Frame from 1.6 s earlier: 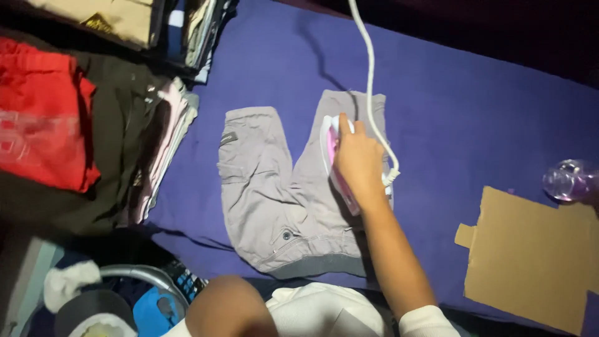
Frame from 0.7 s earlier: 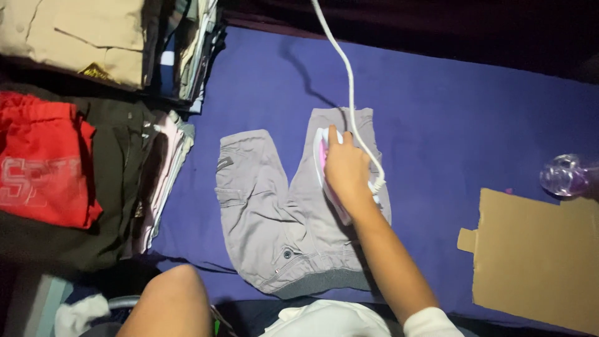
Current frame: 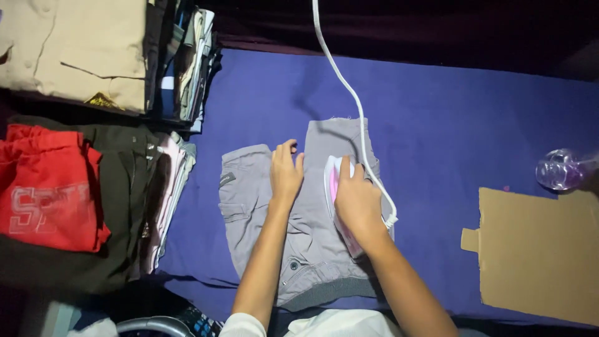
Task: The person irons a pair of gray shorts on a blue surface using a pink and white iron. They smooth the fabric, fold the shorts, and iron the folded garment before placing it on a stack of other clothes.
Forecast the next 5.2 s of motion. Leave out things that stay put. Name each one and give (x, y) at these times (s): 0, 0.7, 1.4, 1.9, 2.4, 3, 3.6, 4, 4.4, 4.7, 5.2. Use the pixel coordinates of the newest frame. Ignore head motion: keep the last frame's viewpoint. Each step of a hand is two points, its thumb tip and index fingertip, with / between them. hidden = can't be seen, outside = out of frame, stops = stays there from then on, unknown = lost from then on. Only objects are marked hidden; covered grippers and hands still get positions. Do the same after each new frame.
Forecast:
pink and white iron: (353, 204) (374, 212) (394, 219) (387, 224) (464, 132) (461, 143) stops
gray cargo shorts: (305, 225) (305, 225) (305, 225) (305, 225) (303, 217) (304, 221) (305, 219) (298, 203) (326, 199) (331, 201) (313, 257)
left hand: (298, 151)/(292, 140) (291, 152)/(295, 148) (254, 203)/(246, 197) (236, 254)/(233, 258) (217, 257)/(220, 248) (215, 238)/(221, 224) (204, 208)/(204, 184) (179, 164)/(188, 146) (236, 197)/(226, 190) (284, 238)/(267, 221) (204, 251)/(186, 241)
right hand: (344, 186)/(348, 154) (362, 194)/(352, 164) (383, 235)/(347, 225) (375, 236)/(353, 216) (467, 147)/(500, 124) (461, 174)/(501, 152) (374, 216)/(399, 195) (406, 257)/(404, 228) (421, 260)/(372, 256) (394, 248)/(381, 242) outside

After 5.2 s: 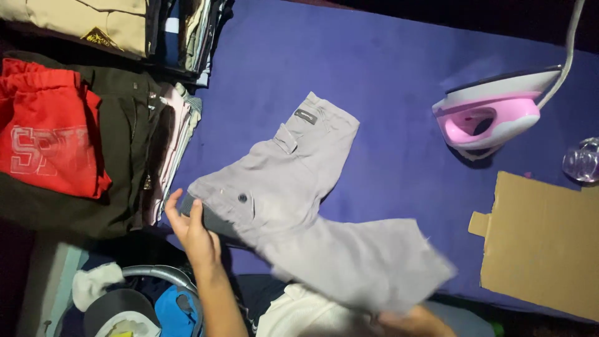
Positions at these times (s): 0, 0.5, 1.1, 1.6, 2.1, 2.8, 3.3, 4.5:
gray cargo shorts: (309, 220) (298, 212) (311, 214) (311, 186) (312, 191) (311, 198) (307, 203) (320, 203)
left hand: (199, 204)/(180, 192) (196, 221)/(196, 208) (198, 172)/(185, 150) (230, 149)/(208, 132) (248, 202)/(240, 197) (212, 196)/(210, 194) (230, 222)/(208, 206) (268, 119)/(261, 121)
right hand: (404, 324)/(395, 312) (350, 143)/(358, 128) (422, 175)/(437, 162) (406, 180)/(429, 163) (370, 246)/(379, 239) (381, 233)/(379, 232) (367, 271)/(370, 274) (417, 200)/(434, 189)

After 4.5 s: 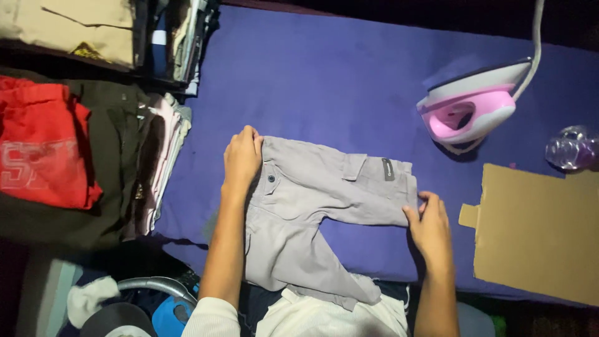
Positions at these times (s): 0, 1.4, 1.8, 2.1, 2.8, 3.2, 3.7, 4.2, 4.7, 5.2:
pink and white iron: (470, 106) (470, 106) (470, 106) (470, 106) (475, 99) (409, 179) (373, 178) (352, 186) (343, 192) (322, 200)
left hand: (259, 134)/(253, 136) (326, 178)/(323, 157) (328, 195)/(318, 166) (316, 190)/(306, 164) (251, 140)/(239, 136) (254, 142)/(244, 141) (252, 143)/(243, 142) stops
right hand: (409, 206)/(425, 194) (353, 171)/(353, 159) (345, 196)/(348, 165) (357, 191)/(362, 162) (471, 114)/(520, 96) (423, 178)/(397, 154) (373, 190)/(348, 178) (348, 203)/(335, 183) (333, 208)/(323, 187) (319, 215)/(302, 200)

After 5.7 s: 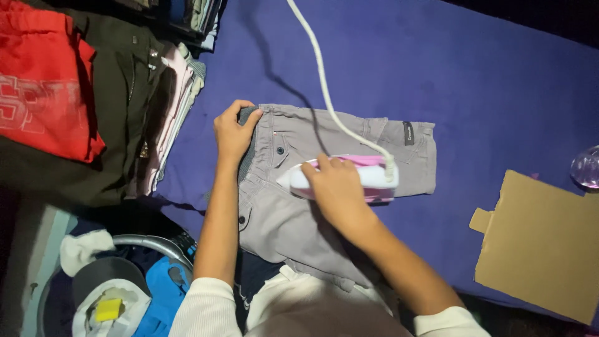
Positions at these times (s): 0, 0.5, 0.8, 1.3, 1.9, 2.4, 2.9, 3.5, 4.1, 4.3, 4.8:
pink and white iron: (340, 179) (343, 179) (341, 180) (336, 160) (334, 165) (333, 166) (325, 147) (360, 172) (354, 163) (366, 186) (355, 154)
left hand: (260, 110)/(250, 107) (261, 110)/(251, 108) (259, 111)/(250, 107) (260, 111)/(252, 108) (259, 111)/(250, 109) (258, 111)/(249, 110) (260, 110)/(251, 109) (255, 109)/(247, 108) (261, 107)/(252, 103) (283, 106)/(273, 95) (289, 99)/(285, 99)
right hand: (318, 182)/(309, 166) (318, 182)/(313, 167) (318, 176)/(314, 160) (316, 147)/(318, 131) (311, 155)/(315, 137) (314, 152)/(317, 135) (307, 140)/(306, 106) (338, 160)/(329, 131) (337, 152)/(328, 119) (351, 178)/(342, 140) (342, 145)/(341, 108)

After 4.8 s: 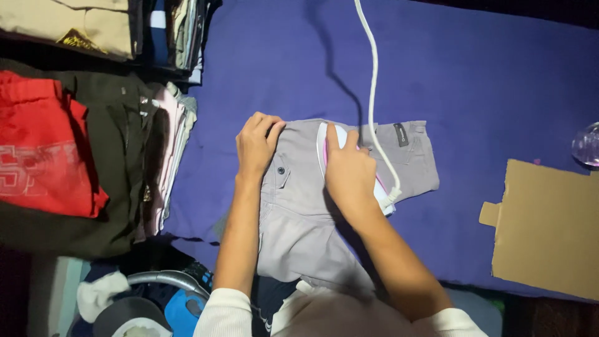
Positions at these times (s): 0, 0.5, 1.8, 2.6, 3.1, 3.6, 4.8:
pink and white iron: (353, 170) (331, 171) (341, 193) (399, 193) (350, 203) (337, 184) (422, 209)
left hand: (281, 121)/(277, 121) (255, 130)/(249, 136) (255, 126)/(248, 134) (254, 128)/(247, 134) (254, 127)/(247, 136) (249, 127)/(242, 136) (248, 127)/(240, 134)
right hand: (339, 162)/(334, 125) (310, 171)/(287, 147) (311, 202)/(290, 189) (367, 222)/(345, 205) (316, 212)/(302, 197) (310, 172)/(292, 153) (392, 198)/(387, 173)

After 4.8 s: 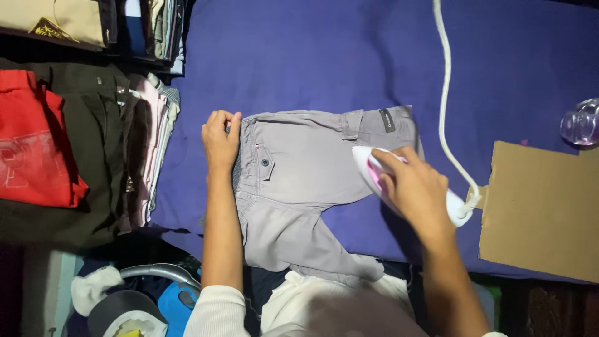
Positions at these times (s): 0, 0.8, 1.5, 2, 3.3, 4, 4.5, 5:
pink and white iron: (410, 185) (339, 163) (335, 169) (337, 174) (332, 167) (311, 160) (305, 161) (344, 180)
left hand: (238, 114)/(231, 122) (250, 121)/(240, 123) (251, 123)/(241, 125) (251, 124)/(242, 126) (249, 124)/(241, 126) (240, 122)/(234, 123) (224, 117)/(223, 118) (225, 116)/(223, 118)
right hand: (380, 176)/(375, 151) (324, 150)/(323, 118) (325, 145)/(326, 113) (325, 152)/(323, 121) (322, 148)/(316, 114) (281, 153)/(267, 131) (275, 154)/(260, 129) (323, 163)/(323, 133)

